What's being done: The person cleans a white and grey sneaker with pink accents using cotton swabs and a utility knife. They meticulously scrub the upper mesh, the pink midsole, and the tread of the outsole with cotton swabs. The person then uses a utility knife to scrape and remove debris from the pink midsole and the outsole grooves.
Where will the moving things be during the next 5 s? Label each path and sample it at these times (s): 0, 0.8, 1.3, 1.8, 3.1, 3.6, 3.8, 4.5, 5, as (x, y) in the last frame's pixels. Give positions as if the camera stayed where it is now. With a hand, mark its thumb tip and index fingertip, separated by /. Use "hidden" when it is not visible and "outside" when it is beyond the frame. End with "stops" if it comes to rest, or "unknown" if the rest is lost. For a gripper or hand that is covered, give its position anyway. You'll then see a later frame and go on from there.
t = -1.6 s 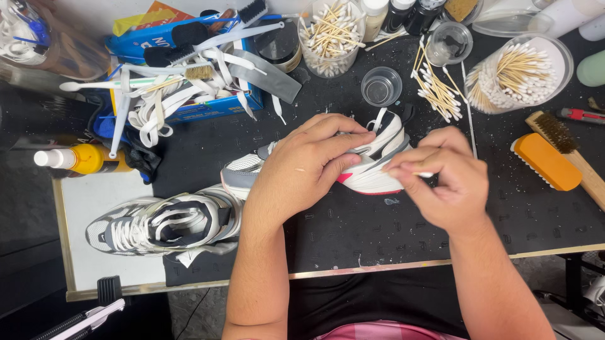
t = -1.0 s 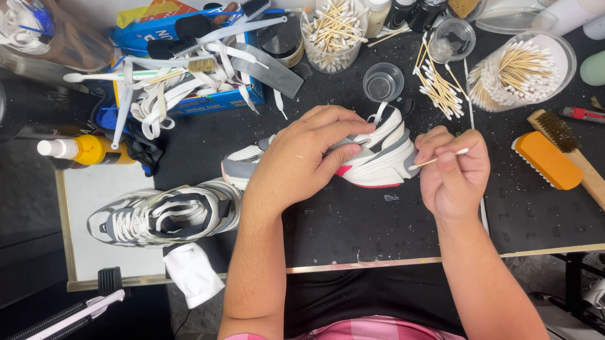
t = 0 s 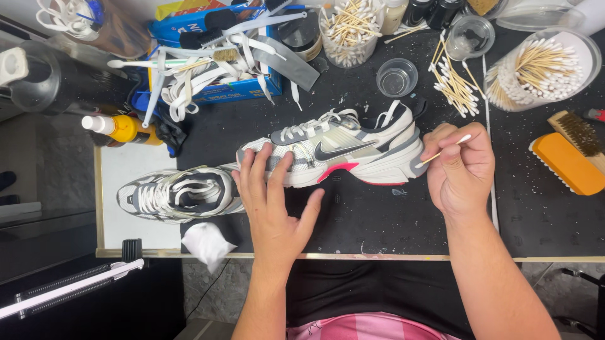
white and grey sneaker with pink accents: (331, 153) (335, 158) (358, 182) (358, 188) (368, 210) (376, 175) (373, 158) (369, 147) (367, 144)
wooden cotton swab: (442, 151) (469, 148) (459, 154) (447, 157) (460, 147) (483, 145) (499, 152) (487, 156) (474, 150)
left hand: (320, 193)/(289, 156) (393, 194)/(391, 136) (377, 215)/(328, 160) (379, 246)/(334, 176) (358, 273)/(315, 177) (339, 228)/(307, 145) (321, 194)/(301, 127) (316, 185)/(289, 131) (313, 167)/(289, 136)
right hand: (450, 148)/(448, 150) (491, 138)/(464, 151) (480, 149)/(457, 151) (463, 149)/(445, 155) (477, 132)/(454, 141) (507, 130)/(478, 142) (525, 137)/(493, 147) (504, 144)/(479, 151) (489, 142)/(467, 144)

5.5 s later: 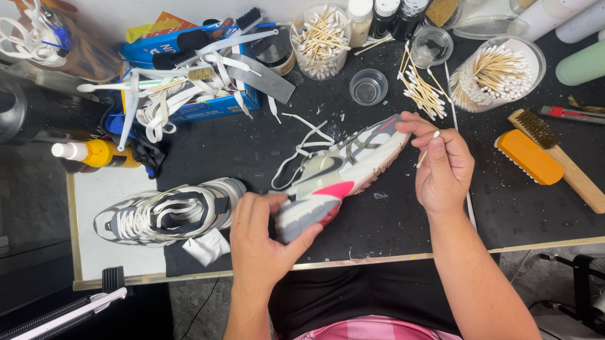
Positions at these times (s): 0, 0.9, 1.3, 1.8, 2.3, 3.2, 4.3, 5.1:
white and grey sneaker with pink accents: (340, 175) (323, 203) (314, 191) (303, 182) stops
wooden cotton swab: (427, 149) (377, 85) (370, 88) (356, 158) (349, 171) (343, 180) (344, 180) (354, 165)
left hand: (318, 227)/(284, 204) (332, 207)/(313, 163) (329, 202)/(293, 152) (310, 169)/(271, 138) (302, 164)/(268, 133) (303, 161)/(269, 132) (303, 161)/(271, 131) (306, 176)/(261, 136)
right hand: (436, 140)/(419, 146) (386, 94)/(372, 78) (371, 92)/(363, 63) (354, 159)/(351, 151) (343, 168)/(346, 163) (337, 177)/(339, 173) (336, 176)/(338, 173) (352, 165)/(356, 163)

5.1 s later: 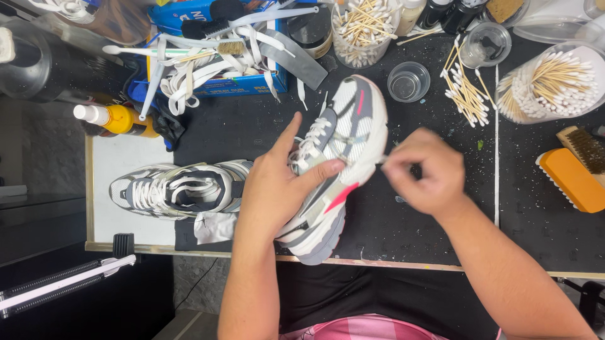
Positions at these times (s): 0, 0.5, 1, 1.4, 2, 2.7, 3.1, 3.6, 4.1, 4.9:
white and grey sneaker with pink accents: (333, 170) (351, 151) (352, 152) (358, 161) (368, 171) (374, 179) (376, 178) (370, 172) (360, 159) (366, 159)
wooden cotton swab: (392, 162) (441, 133) (457, 136) (455, 154) (466, 158) (475, 202) (475, 199) (448, 92) (423, 77) (432, 82)
left hand: (342, 169)/(296, 118) (367, 187)/(334, 126) (354, 189)/(336, 130) (344, 174)/(350, 125) (407, 221)/(394, 129) (383, 225)/(383, 143) (388, 229)/(397, 135) (412, 209)/(424, 125) (409, 192)/(418, 113) (417, 197)/(423, 112)
right hand: (389, 162)/(395, 161) (448, 128)/(440, 130) (467, 132)/(455, 135) (459, 157)/(451, 157) (474, 160)/(462, 155) (456, 202)/(467, 193) (462, 195)/(472, 190) (437, 96)/(441, 91) (419, 81)/(423, 79) (424, 87)/(431, 83)

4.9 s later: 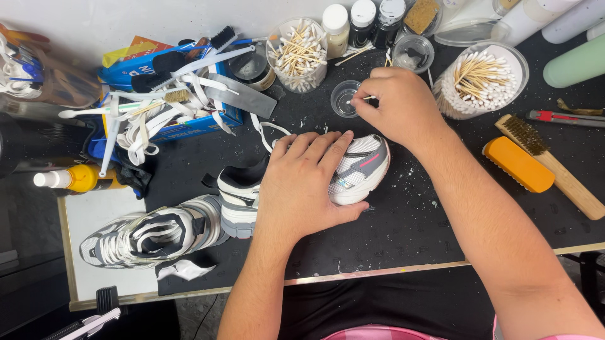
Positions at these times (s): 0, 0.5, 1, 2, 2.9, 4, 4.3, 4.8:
wooden cotton swab: (362, 98) (403, 143) (397, 151) (395, 152) (391, 159) (386, 166) (381, 169) (392, 154)
right hand: (356, 104)/(362, 99) (396, 148)/(392, 144) (396, 149)/(394, 147) (392, 151)/(392, 147) (389, 160)/(387, 154) (381, 167)/(380, 164) (380, 169)/(379, 165) (394, 153)/(391, 146)

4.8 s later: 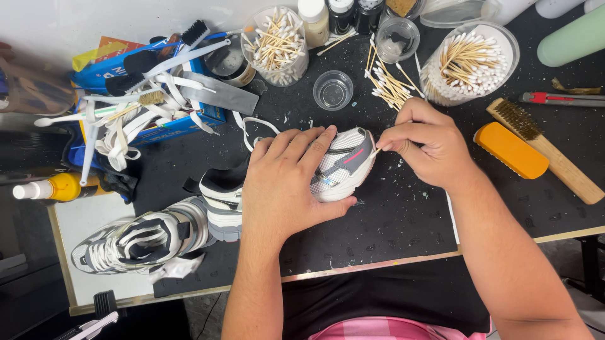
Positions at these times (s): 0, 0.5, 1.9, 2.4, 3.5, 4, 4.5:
white and grey sneaker with pink accents: (288, 179) (289, 178) (282, 160) (271, 162) (323, 186) (333, 197) (337, 196)
wooden cotton swab: (382, 147) (383, 144) (385, 139) (383, 146) (439, 152) (456, 149) (469, 141)
left hand: (348, 205)/(330, 128) (347, 205)/(331, 126) (299, 198)/(304, 129) (248, 207)/(226, 168) (297, 245)/(225, 203) (301, 256)/(223, 219) (296, 258)/(228, 190)
right hand: (383, 146)/(380, 140) (383, 142)/(382, 137) (386, 134)/(388, 135) (388, 144)/(386, 142) (402, 165)/(423, 150) (422, 165)/(437, 144) (429, 158)/(447, 137)

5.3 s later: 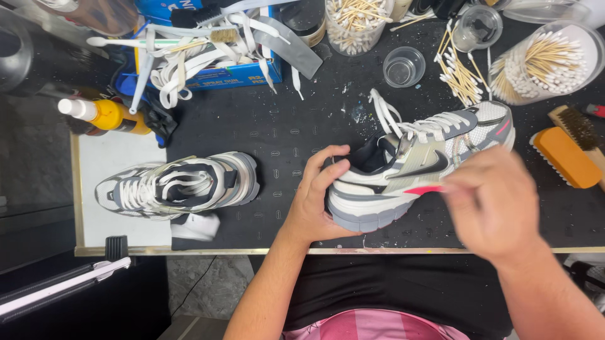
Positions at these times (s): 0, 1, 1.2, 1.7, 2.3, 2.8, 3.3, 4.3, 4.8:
wooden cotton swab: hidden (385, 192) (391, 194) (388, 192) (387, 194) (386, 194) (388, 191) (400, 156) (393, 184)
left hand: (372, 227)/(348, 164) (376, 233)/(350, 172) (377, 233)/(352, 172) (375, 235)/(353, 175) (376, 232)/(354, 178) (377, 228)/(354, 178) (379, 227)/(355, 175) (353, 200)/(353, 159) (359, 200)/(366, 172)
right hand: (446, 180)/(454, 182) (393, 197)/(396, 186) (398, 198)/(402, 187) (397, 202)/(398, 187) (394, 204)/(397, 187) (391, 203)/(396, 187) (397, 192)/(400, 182) (393, 163)/(394, 154) (390, 190)/(410, 187)

